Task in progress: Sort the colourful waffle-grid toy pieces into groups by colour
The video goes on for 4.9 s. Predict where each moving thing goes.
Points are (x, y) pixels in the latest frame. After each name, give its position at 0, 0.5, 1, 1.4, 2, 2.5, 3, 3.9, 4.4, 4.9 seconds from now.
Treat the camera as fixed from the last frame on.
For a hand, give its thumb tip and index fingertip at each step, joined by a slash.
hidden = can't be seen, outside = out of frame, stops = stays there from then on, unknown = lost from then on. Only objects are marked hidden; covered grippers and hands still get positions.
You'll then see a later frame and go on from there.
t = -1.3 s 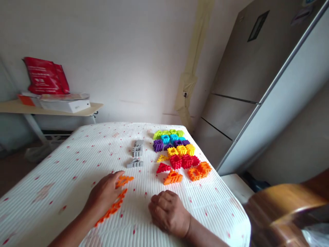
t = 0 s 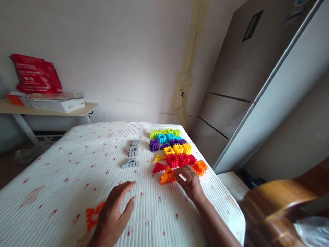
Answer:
orange triangular waffle piece: hidden hidden (115, 199) (122, 194) (134, 206) (138, 198) (166, 174) (168, 176) stops
left hand: (131, 196)/(134, 185) (126, 194)/(130, 184) (111, 206)/(114, 200) (123, 196)/(126, 196) (126, 207)/(136, 200) (129, 204)/(132, 202) (125, 203)/(128, 199) (125, 203)/(127, 203) (115, 201)/(118, 199) (88, 223)/(98, 207)
right hand: (177, 175)/(174, 175) (178, 175)/(175, 172) (164, 195)/(158, 192) (155, 204)/(146, 202) (142, 206)/(142, 205) (144, 204)/(142, 200) (170, 179)/(167, 176) (174, 175)/(171, 173) (174, 175)/(172, 171) (161, 199)/(155, 199)

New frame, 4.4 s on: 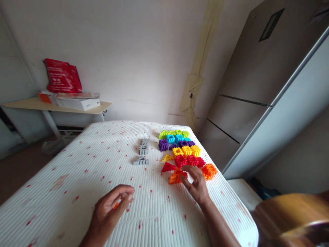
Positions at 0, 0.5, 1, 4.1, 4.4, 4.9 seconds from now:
orange triangular waffle piece: (116, 204) (110, 206) (149, 199) hidden hidden hidden
group of grey waffle pieces: (143, 152) (143, 152) (143, 152) (142, 155) (149, 160) (143, 171)
heap of mixed-colour waffle pieces: (185, 156) (185, 156) (185, 156) hidden (171, 162) (161, 165)
left hand: (129, 194)/(131, 193) (103, 212)/(112, 199) (140, 202)/(143, 186) (149, 147)/(146, 139) (158, 151)/(155, 140) (153, 148)/(151, 140)
right hand: (183, 175)/(182, 172) (171, 197)/(165, 196) (157, 207)/(152, 197) unknown

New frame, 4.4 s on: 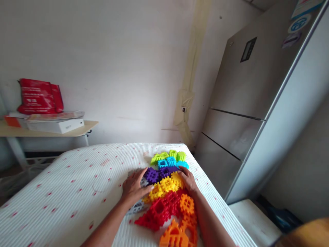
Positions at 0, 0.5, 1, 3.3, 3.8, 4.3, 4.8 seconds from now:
group of grey waffle pieces: (139, 199) (129, 220) (113, 235) hidden hidden hidden hidden
heap of mixed-colour waffle pieces: (167, 199) (154, 207) (143, 212) (131, 242) (132, 235) (124, 230) (132, 219)
left hand: (149, 185)/(146, 169) (143, 183)/(140, 171) (138, 180)/(138, 169) outside outside/(121, 210) (111, 226)/(116, 201) (104, 216)/(98, 227)
right hand: (179, 171)/(178, 167) (166, 169)/(165, 165) (154, 174)/(154, 165) (152, 210)/(153, 199) (148, 189)/(134, 197) (124, 182)/(128, 175) (183, 148)/(185, 147)

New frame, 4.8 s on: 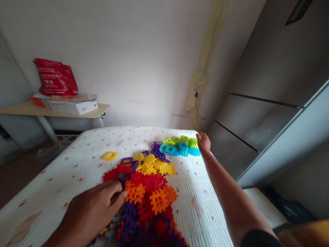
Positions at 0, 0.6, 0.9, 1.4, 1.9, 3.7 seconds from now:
heap of mixed-colour waffle pieces: (144, 196) (144, 196) (144, 196) (144, 196) (144, 196) (144, 203)
bunch of green and blue waffle pieces: (181, 146) (178, 145) (172, 151) (165, 156) (155, 155) hidden
left hand: (124, 190)/(119, 198) (170, 144)/(170, 139) (168, 150)/(169, 141) (165, 149)/(164, 142) (156, 152)/(154, 136) unknown
right hand: (197, 134)/(199, 134) (183, 139)/(183, 137) (175, 145)/(175, 142) (168, 145)/(168, 145) (162, 152)/(162, 143) (173, 163)/(176, 160)

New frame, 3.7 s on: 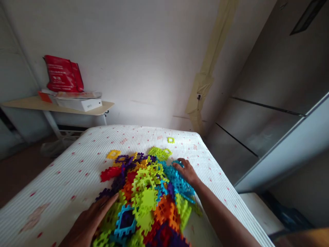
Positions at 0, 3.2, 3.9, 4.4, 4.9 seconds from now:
heap of mixed-colour waffle pieces: (145, 200) (138, 203) (133, 203) (131, 207) (129, 204)
right hand: (174, 164)/(177, 161) (169, 214)/(172, 188) (164, 190)/(164, 169) outside/(178, 230) (161, 237)/(165, 199)

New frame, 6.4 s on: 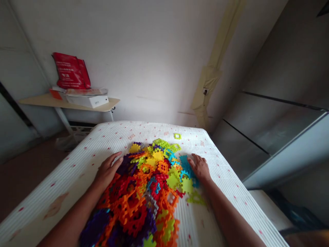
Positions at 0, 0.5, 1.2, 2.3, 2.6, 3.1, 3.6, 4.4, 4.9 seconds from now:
heap of mixed-colour waffle pieces: (147, 192) (147, 188) (148, 183) (143, 187) (145, 189) (144, 190) (139, 192) (144, 190) (143, 191)
left hand: (122, 158)/(123, 154) (128, 162)/(129, 158) (125, 159)/(127, 154) (123, 159)/(127, 156) (114, 158)/(121, 156) (110, 161)/(115, 159) (105, 166)/(111, 162) unknown
right hand: (188, 158)/(188, 154) (170, 162)/(169, 157) (171, 131)/(176, 129) (142, 173)/(141, 165) (120, 216)/(122, 196) (186, 175)/(184, 170) (175, 190)/(175, 178) (185, 188)/(180, 177) (183, 198)/(175, 184)

